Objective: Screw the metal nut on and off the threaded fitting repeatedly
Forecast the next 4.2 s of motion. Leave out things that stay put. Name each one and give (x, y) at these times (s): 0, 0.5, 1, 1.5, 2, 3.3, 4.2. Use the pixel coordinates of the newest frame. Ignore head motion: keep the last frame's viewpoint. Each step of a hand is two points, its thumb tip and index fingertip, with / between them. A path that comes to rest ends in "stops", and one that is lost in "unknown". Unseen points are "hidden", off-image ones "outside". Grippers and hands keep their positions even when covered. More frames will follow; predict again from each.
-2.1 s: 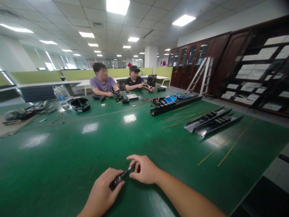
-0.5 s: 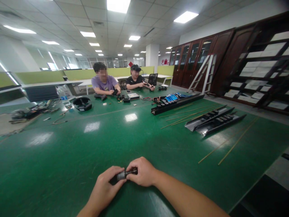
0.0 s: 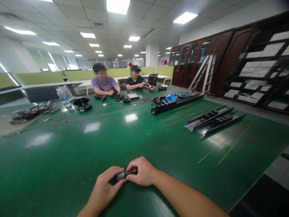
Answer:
small metal nut: (126, 173) (127, 172) (127, 172) (127, 172) (128, 171) (129, 168) (130, 167)
left hand: (124, 179)/(124, 171) (123, 179)/(124, 171) (123, 179)/(123, 171) (123, 179)/(123, 170) (122, 178)/(122, 170) (120, 177)/(120, 169) (119, 175)/(118, 168)
right hand: (128, 178)/(127, 174) (128, 177)/(127, 174) (128, 177)/(127, 173) (128, 177)/(127, 173) (128, 175)/(127, 172) (130, 173)/(129, 169) (131, 171)/(129, 168)

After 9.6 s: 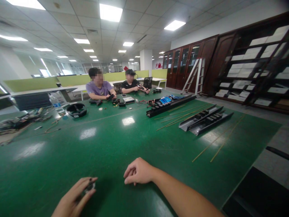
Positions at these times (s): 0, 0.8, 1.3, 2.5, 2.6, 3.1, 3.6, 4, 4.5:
right hand: (125, 185)/(124, 179) (125, 182)/(123, 168) (126, 183)/(122, 171) (125, 179)/(123, 175) (124, 179)/(123, 175) stops

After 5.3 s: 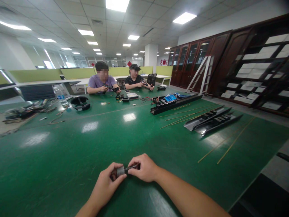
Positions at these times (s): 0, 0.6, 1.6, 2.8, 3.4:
small metal nut: (129, 168) (129, 168) (130, 166) (131, 165) (132, 163)
left hand: (125, 174)/(123, 169) (125, 174)/(123, 168) (124, 173)/(122, 167) (123, 171)/(122, 165) (123, 171)/(121, 162)
right hand: (129, 172)/(129, 170) (129, 174)/(129, 169) (130, 171)/(130, 167) (132, 169)/(132, 166) (133, 168)/(132, 165)

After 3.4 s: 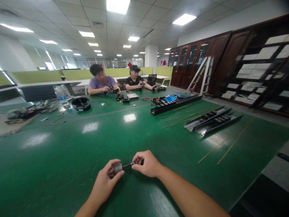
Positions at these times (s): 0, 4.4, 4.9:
right hand: (133, 168)/(133, 165) (130, 179)/(129, 173) (131, 180)/(130, 174)

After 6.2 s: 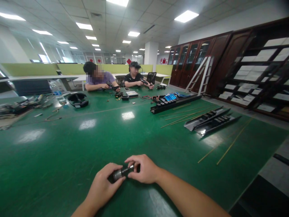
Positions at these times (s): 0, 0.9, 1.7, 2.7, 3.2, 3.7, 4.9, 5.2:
small metal nut: (125, 172) (126, 172) (127, 172) (127, 171) (128, 171) (129, 171) (130, 169) (130, 168)
right hand: (130, 178)/(125, 164) (128, 180)/(125, 172) (128, 176)/(126, 172) (129, 177)/(127, 172) (129, 176)/(127, 172) (130, 176)/(128, 172) (130, 174)/(130, 170) (131, 173)/(130, 169)

